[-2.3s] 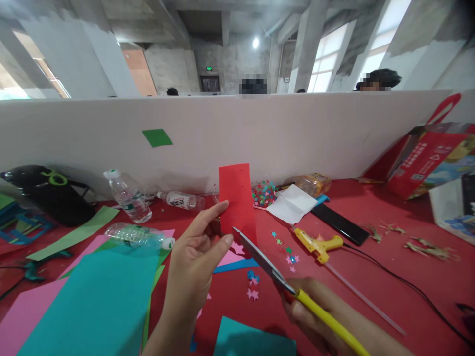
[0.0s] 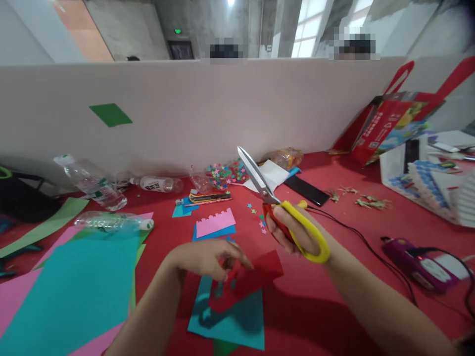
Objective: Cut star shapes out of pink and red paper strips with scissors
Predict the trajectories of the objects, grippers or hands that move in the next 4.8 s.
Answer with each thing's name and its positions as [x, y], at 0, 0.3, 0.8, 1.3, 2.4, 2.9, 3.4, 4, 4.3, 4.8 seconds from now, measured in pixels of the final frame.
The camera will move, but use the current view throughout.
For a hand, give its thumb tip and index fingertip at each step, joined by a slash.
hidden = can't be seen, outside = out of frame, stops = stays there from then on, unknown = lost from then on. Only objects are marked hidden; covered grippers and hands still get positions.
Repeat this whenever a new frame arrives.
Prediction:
yellow-handled scissors: [272, 201] [260, 208] [245, 226] [271, 203] [252, 240] stops
red paper strip: [246, 280] [245, 289] stops
small red paper star: hidden hidden [243, 236] [249, 227] [207, 204] [206, 206] [203, 207] [203, 207] [199, 208] [206, 204]
left hand: [222, 280]/[257, 273] [233, 263]/[253, 222] [241, 253]/[250, 219] [247, 226]/[243, 235] [203, 209]/[205, 211] [204, 210]/[205, 216] [202, 210]/[204, 218] [202, 211]/[203, 219] [197, 209]/[198, 215] [204, 209]/[204, 210]
right hand: [270, 203]/[274, 229] [249, 231]/[265, 238] [248, 247]/[254, 245] [254, 220]/[262, 230] [247, 258]/[265, 267] [246, 256]/[264, 267] [246, 256]/[263, 266] [246, 253]/[263, 266] [245, 257]/[261, 266] [248, 254]/[261, 268]

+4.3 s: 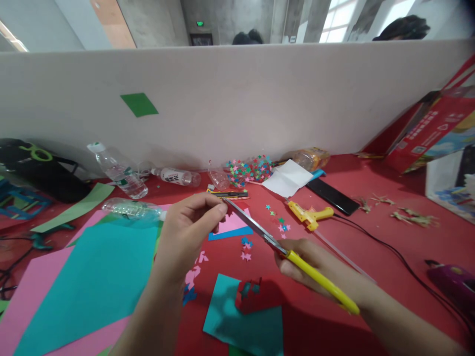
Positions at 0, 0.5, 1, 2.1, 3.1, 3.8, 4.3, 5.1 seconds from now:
yellow-handled scissors: [278, 247] [281, 246] [281, 250] [292, 223] [276, 229] [264, 251] [267, 253] [299, 232]
red paper strip: [260, 294] [260, 294] [260, 294] [260, 294] [272, 285] [271, 288] [273, 295] [270, 268]
small red paper star: [226, 206] [234, 203] [236, 203] [245, 226] hidden hidden hidden hidden
left hand: [224, 207]/[226, 214] [231, 207]/[232, 209] [232, 206]/[232, 210] [241, 229]/[239, 236] [263, 298]/[263, 272] [257, 293]/[268, 283] [257, 293]/[269, 287] unknown
right hand: [275, 266]/[287, 275] [282, 265]/[290, 279] [278, 264]/[290, 282] [287, 231]/[291, 252] [267, 241]/[278, 255] [275, 270]/[278, 264] [282, 275]/[283, 268] [282, 261]/[286, 249]

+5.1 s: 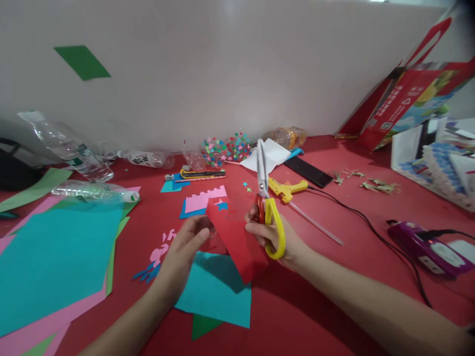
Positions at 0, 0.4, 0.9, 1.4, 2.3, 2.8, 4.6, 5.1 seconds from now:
yellow-handled scissors: [265, 198] [259, 209] [247, 233] [246, 243] [249, 238] [247, 242] stops
red paper strip: [236, 237] [221, 235] [165, 211] [171, 215] [165, 210] [161, 213] [160, 216] [159, 212]
right hand: [245, 227]/[252, 217] [241, 227]/[253, 230] [236, 250]/[257, 251] [235, 260]/[259, 263] [239, 253]/[261, 259] [232, 256]/[257, 262] [237, 257]/[260, 262] [236, 254]/[259, 261]

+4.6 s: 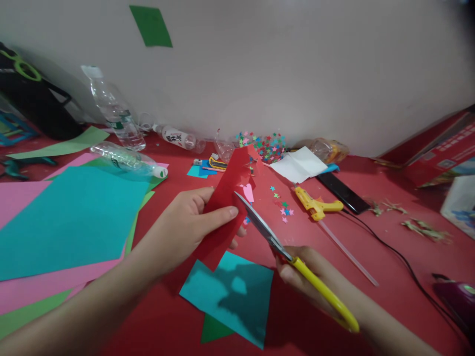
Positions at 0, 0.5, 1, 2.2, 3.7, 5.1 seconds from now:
red paper strip: [226, 205] [234, 201] [238, 211] [241, 215] [244, 221] hidden
left hand: [242, 208]/[240, 209] [240, 200]/[246, 191] [243, 204]/[249, 199] stops
right hand: [273, 268]/[292, 279] [279, 266]/[293, 279] [288, 271]/[294, 287] [278, 272]/[289, 293] [276, 269]/[289, 285] [280, 267]/[293, 292]

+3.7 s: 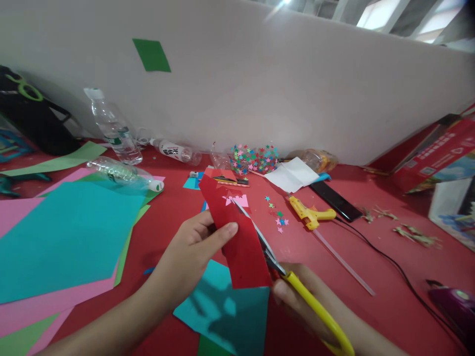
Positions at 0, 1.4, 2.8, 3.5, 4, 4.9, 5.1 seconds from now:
yellow-handled scissors: [276, 265] [280, 266] [277, 276] [277, 274] [277, 274] [276, 271] [271, 275]
red paper strip: [238, 235] hidden [196, 202] [197, 202] [199, 206] [199, 215] [201, 228]
right hand: [271, 283]/[285, 299] [274, 281]/[289, 307] [274, 296]/[285, 309] [263, 296]/[288, 301] [272, 291]/[288, 303] [276, 289]/[284, 308] [274, 299]/[275, 318]

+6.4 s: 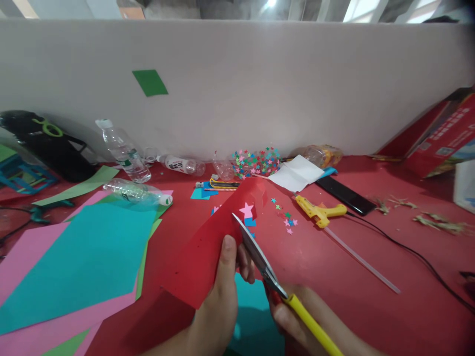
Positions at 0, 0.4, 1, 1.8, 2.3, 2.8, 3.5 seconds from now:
yellow-handled scissors: [275, 286] [278, 285] [283, 274] [283, 276] stops
red paper strip: [212, 243] [212, 245] [207, 220] [208, 205] [206, 203] [209, 204] [210, 204]
left hand: [228, 236]/[242, 273] [228, 237]/[241, 271] [224, 221]/[235, 232] [230, 216]/[223, 243] [229, 221]/[232, 236] [231, 223]/[230, 234] [230, 225]/[227, 238]
right hand: [275, 310]/[274, 331] [278, 312]/[273, 324] [280, 291]/[299, 310] [284, 298]/[296, 314] [279, 305]/[300, 315] [282, 295]/[300, 312] [286, 298]/[300, 313]

